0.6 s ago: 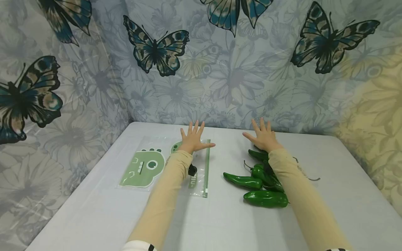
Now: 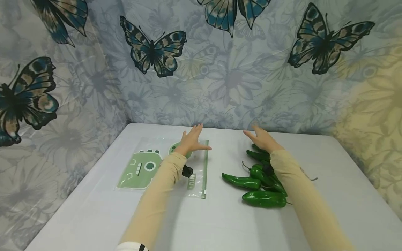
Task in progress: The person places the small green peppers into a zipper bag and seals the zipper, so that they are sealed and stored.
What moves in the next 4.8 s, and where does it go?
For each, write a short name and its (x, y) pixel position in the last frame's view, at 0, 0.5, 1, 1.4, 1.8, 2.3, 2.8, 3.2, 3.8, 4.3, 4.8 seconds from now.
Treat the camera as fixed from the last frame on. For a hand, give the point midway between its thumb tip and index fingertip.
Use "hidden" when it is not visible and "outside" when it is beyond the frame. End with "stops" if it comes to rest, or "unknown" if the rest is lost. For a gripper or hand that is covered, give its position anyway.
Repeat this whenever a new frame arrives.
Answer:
left hand: (212, 136) (210, 136) (206, 139) (207, 154) (205, 161) (204, 163) (204, 171) stops
right hand: (254, 128) (253, 124) (248, 132) (243, 141) (234, 153) (223, 163) (215, 172) (212, 177) (211, 177) (210, 170) (210, 169)

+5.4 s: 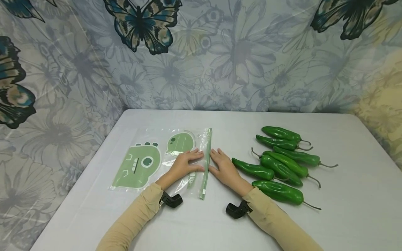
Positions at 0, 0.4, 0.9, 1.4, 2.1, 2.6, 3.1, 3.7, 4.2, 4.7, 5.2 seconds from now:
left hand: (209, 162) (209, 161) (206, 157) (197, 151) (188, 149) (189, 150) (190, 150) (190, 149) (186, 145) stops

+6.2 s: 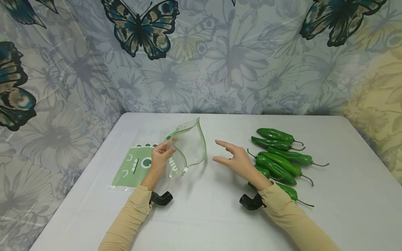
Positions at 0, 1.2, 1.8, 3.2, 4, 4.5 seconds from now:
plump green pepper: (281, 192) (281, 192) (281, 192) (274, 190) (273, 189) (273, 187)
right hand: (220, 150) (262, 158) (281, 178) (291, 194) (293, 194) (293, 190)

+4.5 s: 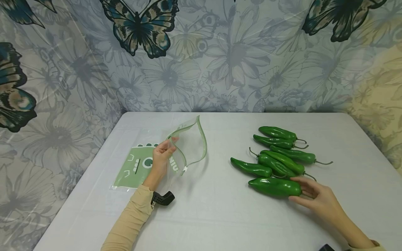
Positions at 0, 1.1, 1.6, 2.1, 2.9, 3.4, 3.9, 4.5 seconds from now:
plump green pepper: (276, 187) (265, 167) (250, 152) (231, 145) (211, 142) (201, 144) (193, 148) (190, 153)
right hand: (297, 190) (287, 170) (270, 154) (251, 146) (230, 140) (218, 140) (207, 142) (202, 145)

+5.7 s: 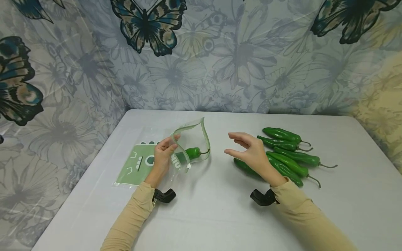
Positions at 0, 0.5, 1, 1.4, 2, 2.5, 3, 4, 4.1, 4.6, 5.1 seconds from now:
plump green pepper: (187, 156) (187, 156) (187, 156) (187, 156) (187, 156) (184, 156) (180, 154) stops
curved green pepper: (246, 167) (246, 167) (246, 167) (246, 167) (246, 167) (256, 169) stops
left hand: (182, 141) (181, 140) (181, 140) (181, 141) (181, 141) (180, 140) (174, 138) stops
right hand: (234, 144) (254, 147) (268, 158) (274, 165) (275, 169) (273, 172) (272, 174) stops

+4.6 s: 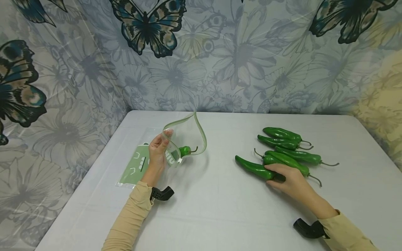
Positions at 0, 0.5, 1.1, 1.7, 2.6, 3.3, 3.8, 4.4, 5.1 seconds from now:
curved green pepper: (255, 169) (255, 169) (254, 168) (252, 168) (248, 160) (242, 146) (232, 139) (216, 137) (203, 138)
right hand: (273, 176) (273, 175) (272, 174) (272, 173) (269, 164) (265, 148) (254, 141) (237, 138) (222, 138)

